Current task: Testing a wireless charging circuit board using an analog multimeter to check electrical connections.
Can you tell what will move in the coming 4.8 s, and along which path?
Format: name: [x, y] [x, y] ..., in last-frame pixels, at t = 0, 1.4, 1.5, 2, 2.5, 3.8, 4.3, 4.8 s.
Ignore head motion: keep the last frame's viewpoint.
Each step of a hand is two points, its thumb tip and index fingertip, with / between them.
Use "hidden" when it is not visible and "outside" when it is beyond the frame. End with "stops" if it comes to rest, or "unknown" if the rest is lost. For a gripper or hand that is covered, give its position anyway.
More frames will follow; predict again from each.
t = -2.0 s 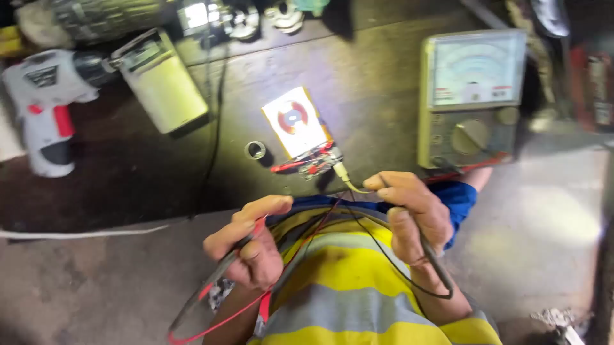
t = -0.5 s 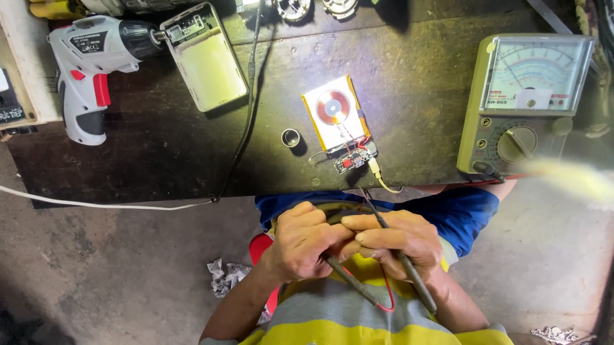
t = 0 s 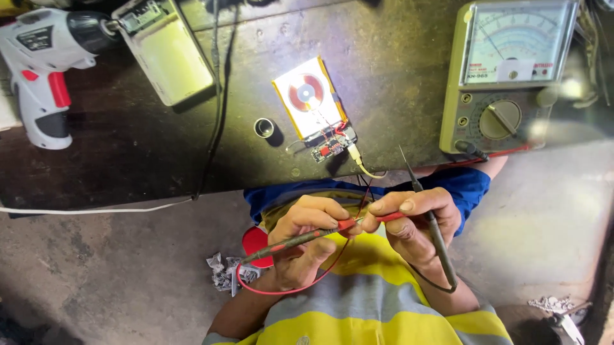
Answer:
red multimeter probe: [299, 240] [302, 273] [277, 278] [241, 252] [234, 248] [252, 261] [268, 260] [271, 257]
black multimeter probe: [436, 237] [424, 249] [426, 248] [450, 228] [466, 194] [459, 205] [438, 200] [437, 202]
red needle probe tip: [390, 218] [383, 229] [351, 222] [302, 181] [295, 180] hidden hidden hidden
left hand: [328, 242]/[332, 226] [349, 263]/[353, 253] [313, 275]/[324, 254] [295, 206]/[288, 202] [288, 207]/[291, 190] [306, 213]/[303, 194] [307, 205]/[306, 189] [305, 196]/[305, 179]
right hand: [397, 224]/[410, 211] [376, 246]/[377, 213] [371, 231]/[391, 197] [404, 218]/[391, 169] [393, 166]/[382, 153] [380, 174]/[377, 158] [362, 163]/[364, 149] [360, 164]/[362, 150]

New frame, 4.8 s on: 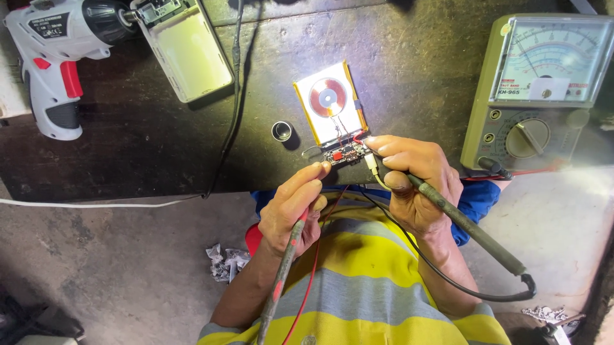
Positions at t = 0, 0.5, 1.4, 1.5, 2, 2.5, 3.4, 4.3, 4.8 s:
red multimeter probe: [285, 265] [274, 259] [273, 246] [269, 251] [351, 285] [421, 308] [427, 301] [350, 280] [330, 278]
black multimeter probe: [463, 222] [461, 220] [462, 221] [463, 222] [445, 270] [464, 294] [394, 238] [306, 288] [262, 312]
red needle probe tip: hidden hidden hidden hidden [367, 208] [490, 233] [460, 230] [453, 230] [440, 233]
left hand: [322, 203]/[323, 186] [318, 196]/[317, 175] [316, 192]/[316, 175] [316, 194]/[314, 177] [367, 259]/[377, 227] [435, 262]/[455, 221] [412, 275]/[443, 253] [386, 274]/[357, 277] [377, 276]/[346, 280]
right hand: [385, 177]/[385, 161] [381, 176]/[384, 160] [393, 172]/[389, 162] [399, 168]/[388, 165] [423, 241]/[434, 236] [444, 291]/[444, 265] [416, 250]/[428, 253] [433, 227]/[484, 248] [426, 242]/[471, 249]

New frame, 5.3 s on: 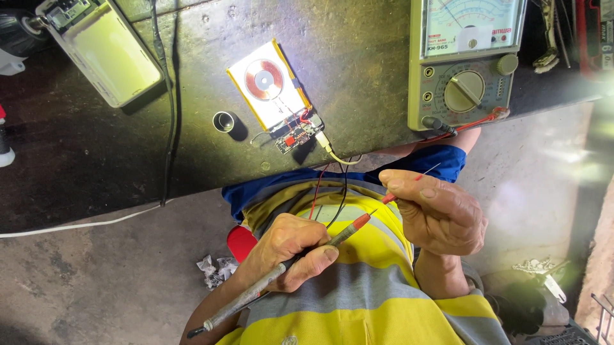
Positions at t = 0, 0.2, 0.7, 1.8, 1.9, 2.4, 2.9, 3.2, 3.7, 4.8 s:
red multimeter probe: [291, 266] [289, 265] [291, 263] [278, 263] [281, 264] [293, 260] [295, 255] [317, 246] [307, 244] [454, 172]
black multimeter probe: [225, 315] [224, 313] [227, 311] [224, 303] [226, 301] [239, 297] [243, 296] [295, 297] [271, 300] [274, 281]
red needle probe tip: [403, 188] [399, 192] [403, 186] [378, 207] [385, 212] [390, 206] [387, 196] [384, 193] [369, 178] [356, 133]
left hand: [334, 251]/[310, 259] [334, 248]/[310, 257] [334, 246]/[310, 257] [329, 248]/[311, 256] [333, 249]/[315, 256] [342, 244]/[320, 253] [339, 240]/[319, 249] [343, 232]/[328, 240] [335, 231]/[313, 245] [305, 241]/[293, 226]
right hand: [392, 196]/[415, 185] [391, 197]/[421, 198] [396, 194]/[422, 193] [436, 207]/[407, 194] [439, 198]/[430, 182] [397, 206]/[386, 201] [390, 202]/[377, 197] [385, 196]/[374, 196] [378, 176]/[395, 165] [356, 139]/[349, 126]

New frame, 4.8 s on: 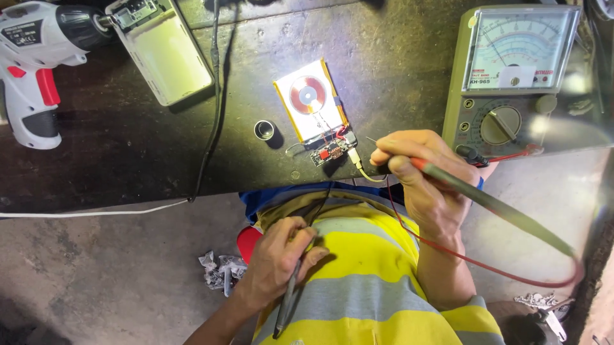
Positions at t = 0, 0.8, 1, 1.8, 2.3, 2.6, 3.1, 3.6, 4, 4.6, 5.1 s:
red multimeter probe: [491, 202] [494, 185] [490, 189] [474, 196] [454, 208] [449, 210] [447, 209] [446, 210] [447, 210] [447, 208] [434, 210]
black multimeter probe: [291, 286] [273, 284] [265, 288] [293, 264] [282, 263] [283, 260] [289, 260] [287, 261] [283, 258] [276, 259] [280, 245]
red needle probe tip: [395, 153] [374, 148] [371, 146] [356, 140] hidden hidden hidden hidden hidden hidden hidden
left hand: [324, 250]/[313, 234] [298, 247]/[290, 213] [300, 238]/[296, 218] [322, 209]/[318, 174] [313, 208]/[304, 174] [309, 196]/[304, 171] [309, 194]/[306, 170] [308, 193]/[306, 171] [308, 191]/[305, 170] [307, 190]/[304, 170] [306, 190]/[308, 168]
right hand: [396, 159]/[387, 145] [384, 156]/[375, 145] [383, 153]/[368, 140] [363, 158]/[363, 141] [351, 162]/[354, 146] [345, 161]/[352, 146] [347, 161]/[353, 146] [345, 157]/[351, 147] [346, 156]/[351, 146] [343, 155]/[349, 145] [374, 152]/[356, 148]

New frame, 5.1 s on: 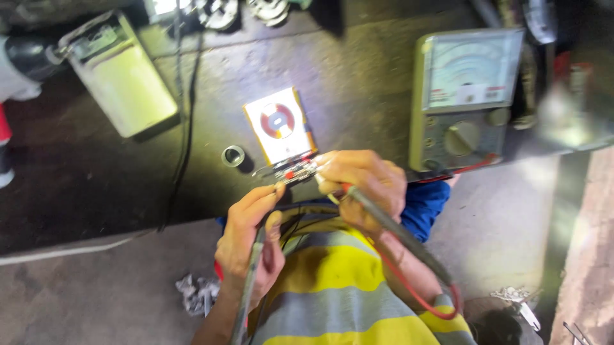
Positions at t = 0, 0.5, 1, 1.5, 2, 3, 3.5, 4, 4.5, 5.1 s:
red multimeter probe: [398, 232] [401, 228] [405, 230] [404, 230] [395, 233] [404, 231] [404, 231] [404, 232] [405, 231] [410, 226]
black multimeter probe: [251, 278] [249, 281] [233, 284] [236, 281] [234, 276] [230, 282] [232, 280] [230, 279] [229, 279] [219, 288]
left hand: [275, 219]/[277, 196] [274, 216]/[277, 193] [268, 212]/[265, 193] [269, 209]/[266, 191] [268, 211]/[272, 190] [266, 209]/[266, 191] [266, 209]/[266, 191] [266, 208]/[266, 191] [267, 209]/[265, 191] [257, 221]/[257, 204]
right hand: [338, 179]/[323, 174] [339, 177]/[323, 176] [311, 184]/[316, 175] [310, 183]/[317, 175] [331, 173]/[321, 175] [311, 179]/[316, 177] [311, 184]/[316, 177] [310, 186]/[317, 178] [310, 184]/[315, 177] [315, 190]/[321, 175]

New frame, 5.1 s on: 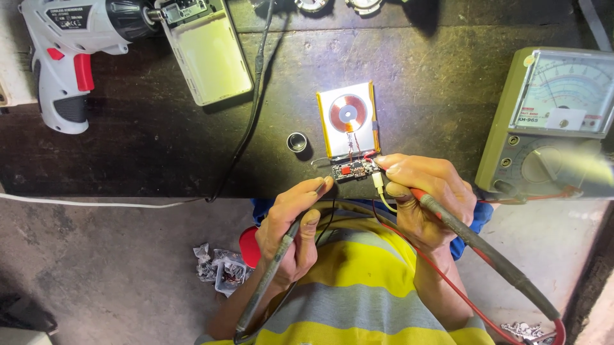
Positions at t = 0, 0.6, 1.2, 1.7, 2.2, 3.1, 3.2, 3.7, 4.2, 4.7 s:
red multimeter probe: [485, 249] [486, 249] [484, 251] [484, 250] [469, 249] [482, 251] [481, 251] [483, 250] [468, 250] [488, 247]
black multimeter probe: [271, 270] [273, 267] [270, 264] [272, 261] [281, 242] [270, 261] [271, 260] [273, 261] [283, 248] [270, 265]
left hand: [315, 212]/[318, 195] [317, 210]/[318, 196] [318, 205]/[321, 188] [315, 202]/[322, 186] [325, 196]/[328, 182] [319, 203]/[323, 191] [319, 204]/[323, 192] [321, 203]/[325, 191] [326, 201]/[328, 192] [320, 204]/[325, 189]
right hand: [384, 192]/[387, 177] [383, 190]/[388, 176] [388, 189]/[389, 177] [398, 188]/[392, 176] [402, 178]/[393, 178] [398, 187]/[393, 175] [398, 187]/[393, 174] [400, 183]/[393, 175] [401, 178]/[395, 177] [401, 188]/[392, 173]

